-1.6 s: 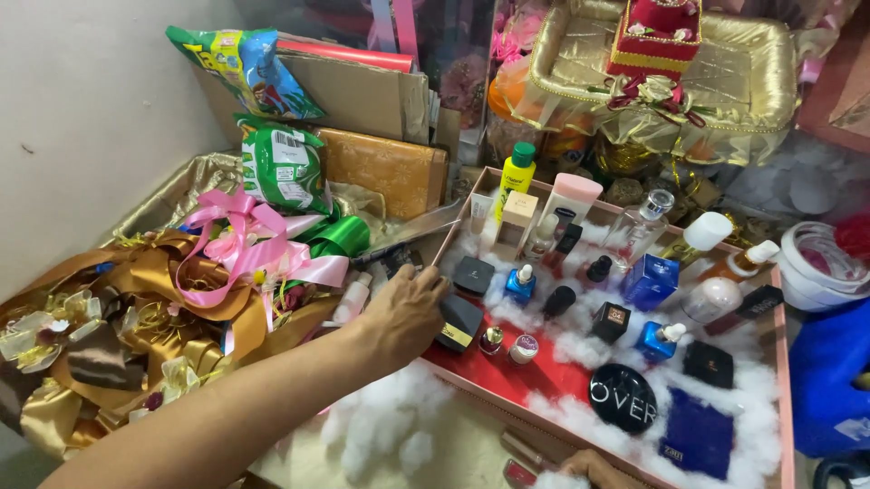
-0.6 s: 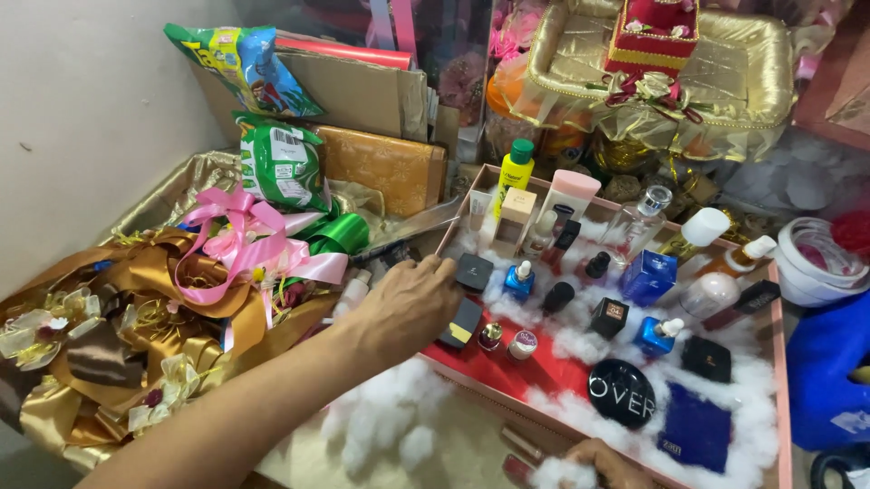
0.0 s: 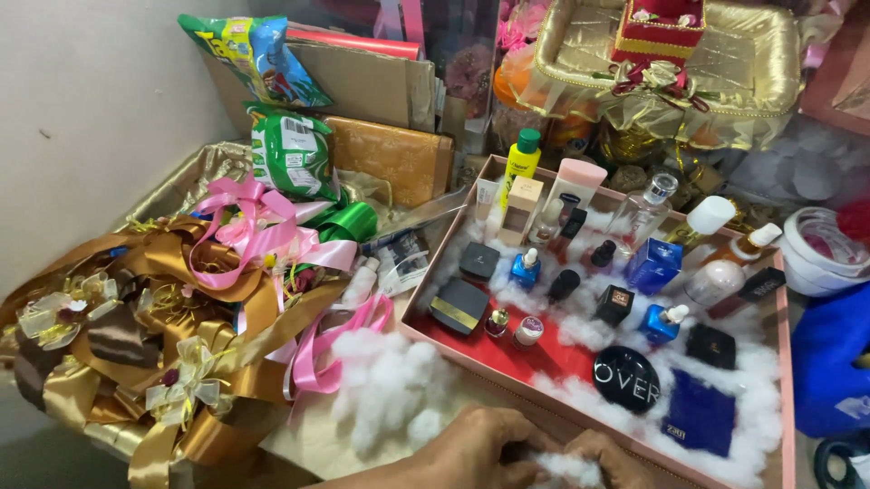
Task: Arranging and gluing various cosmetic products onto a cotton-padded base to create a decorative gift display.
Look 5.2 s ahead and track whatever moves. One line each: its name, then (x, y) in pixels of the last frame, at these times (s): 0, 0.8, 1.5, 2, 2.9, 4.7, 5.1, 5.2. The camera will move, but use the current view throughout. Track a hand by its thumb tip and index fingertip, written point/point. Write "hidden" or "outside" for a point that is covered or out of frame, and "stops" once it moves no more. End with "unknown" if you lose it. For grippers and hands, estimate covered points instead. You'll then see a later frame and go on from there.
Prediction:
small white cotton tuft: (564, 470) hidden hidden hidden hidden (437, 332) stops
left hand: (530, 474)/(553, 455) (413, 324)/(412, 334) (419, 334)/(419, 343) (417, 339)/(423, 344) (493, 380)/(424, 367) (436, 302)/(418, 271) (430, 285)/(430, 279) (428, 287)/(428, 282)
right hand: (576, 488)/(568, 468) (568, 441)/(555, 414) (581, 455)/(560, 435) (577, 458)/(558, 435) (573, 457)/(553, 437) unknown

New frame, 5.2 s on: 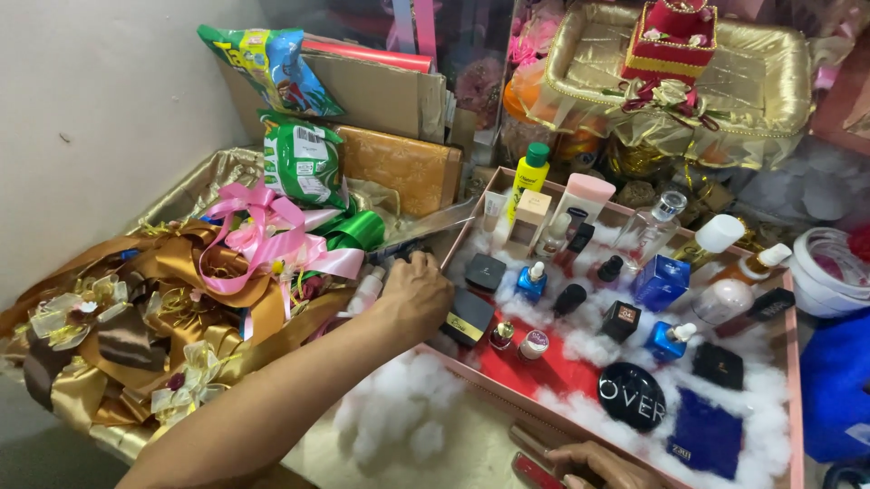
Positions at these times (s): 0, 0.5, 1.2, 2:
left hand: (435, 299)/(435, 293) (426, 325)/(421, 314) (486, 371)/(421, 380) (420, 442)/(433, 439)

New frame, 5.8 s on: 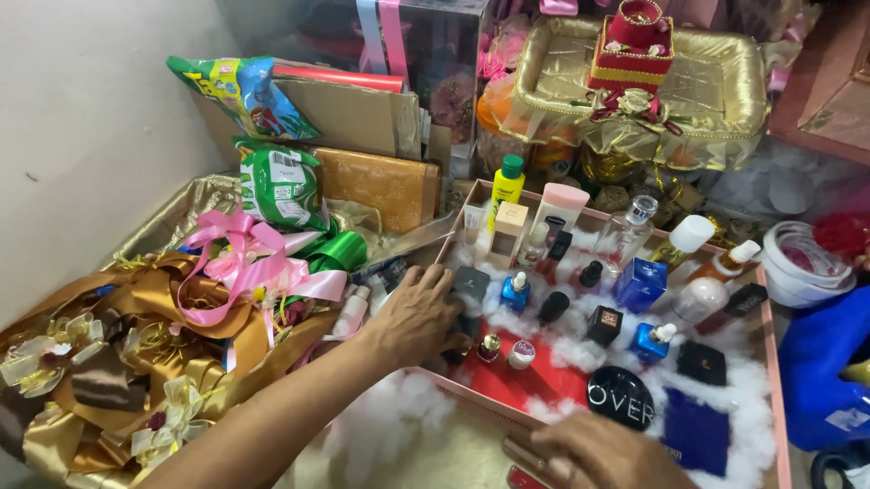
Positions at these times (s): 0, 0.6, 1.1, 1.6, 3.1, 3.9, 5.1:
left hand: (472, 346)/(449, 316) (461, 341)/(446, 308) (458, 338)/(434, 304) (465, 340)/(434, 300) (424, 313)/(413, 293) (427, 304)/(426, 299) (408, 406)/(388, 381)
right hand: (535, 487)/(531, 441) (492, 320)/(473, 318) (486, 318)/(478, 324) (490, 327)/(487, 325) (500, 323)/(490, 323) (593, 439)/(554, 401) outside/(549, 463)

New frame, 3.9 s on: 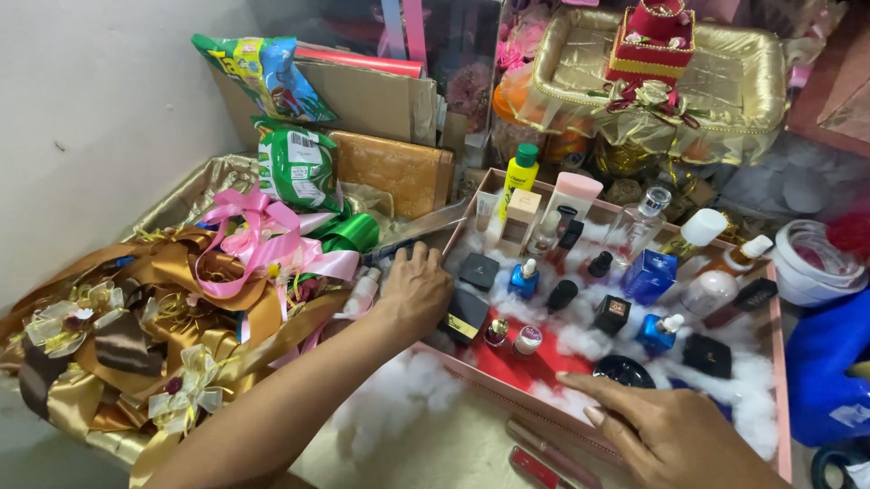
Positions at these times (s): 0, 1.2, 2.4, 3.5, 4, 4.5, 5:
white cotton tuft: hidden hidden (475, 445) (510, 373) (506, 365) (511, 356) (501, 365)
left hand: (439, 287)/(438, 282) (420, 381)/(401, 356) (451, 456)/(446, 389) (486, 366)/(483, 359) (490, 349)/(467, 344) (508, 369)/(498, 374) (509, 393)/(478, 385)
right hand: (601, 419)/(563, 383) outside/(554, 445) (517, 463)/(492, 452) (553, 401)/(532, 386) (539, 381)/(528, 356) (515, 393)/(500, 376) (514, 396)/(510, 378)

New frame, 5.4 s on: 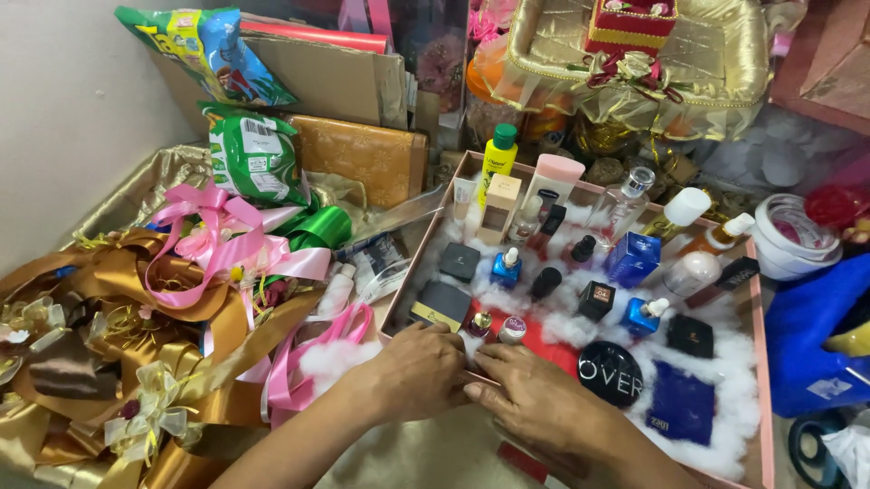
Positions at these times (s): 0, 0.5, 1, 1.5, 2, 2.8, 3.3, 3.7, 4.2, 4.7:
white cotton tuft: (472, 350) (465, 350) (443, 347) hidden hidden hidden (454, 351) stops
left hand: (480, 395)/(452, 384) (432, 358)/(439, 347) (461, 383)/(421, 368) (463, 394)/(423, 361) (463, 396)/(399, 359) (423, 397)/(409, 329) (436, 358)/(395, 327) (452, 386)/(379, 361) (457, 396)/(421, 344) (467, 400)/(432, 369)
right hand: (469, 386)/(468, 367) (473, 388)/(472, 353) (441, 383)/(437, 359) (437, 392)/(440, 373) (441, 393)/(440, 355) (419, 395)/(418, 339) (464, 386)/(452, 337) (443, 387)/(438, 351) (501, 397)/(486, 354) (469, 390)/(464, 356)

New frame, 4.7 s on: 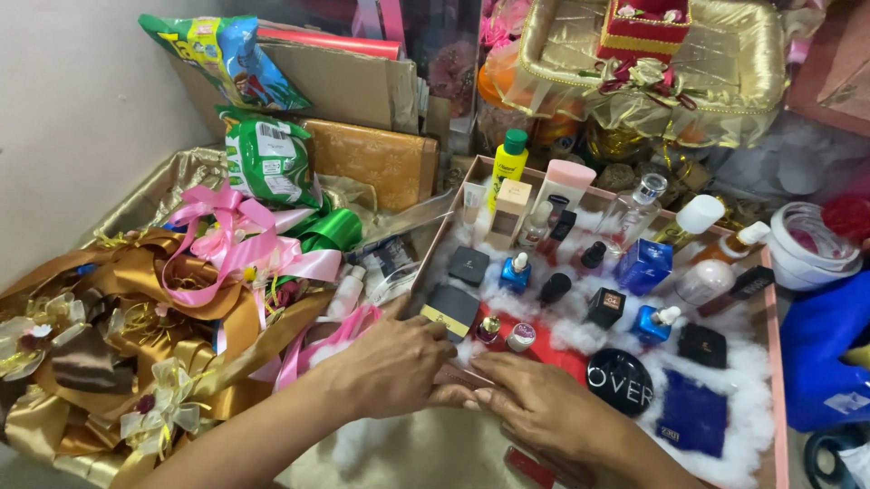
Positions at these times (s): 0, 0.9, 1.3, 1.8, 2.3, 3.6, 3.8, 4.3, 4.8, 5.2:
pile of white cotton stuffing: (359, 435) (423, 424) (407, 409) (392, 396) (389, 421) stops
fluffy white cotton wad: hidden (459, 421) (458, 442) (572, 382) (522, 435) (628, 428) (572, 337) (538, 327) (581, 346) (648, 376)
left hand: (476, 405)/(441, 373) (439, 436)/(447, 422) (454, 461)/(472, 386) (404, 414)/(401, 362) (521, 437)/(517, 415) (515, 296)/(529, 293) (532, 315)/(549, 312) (516, 308)/(532, 300) (481, 286)/(492, 284) (475, 309)/(474, 315)
right hand: (478, 395)/(473, 361) (451, 456)/(441, 386) (473, 447)/(460, 427) (585, 382)/(571, 358) (531, 461)/(525, 428) (633, 444)/(603, 401) (564, 345)/(562, 299) (532, 323)/(529, 298) (575, 356)/(571, 323) (644, 370)/(639, 345)

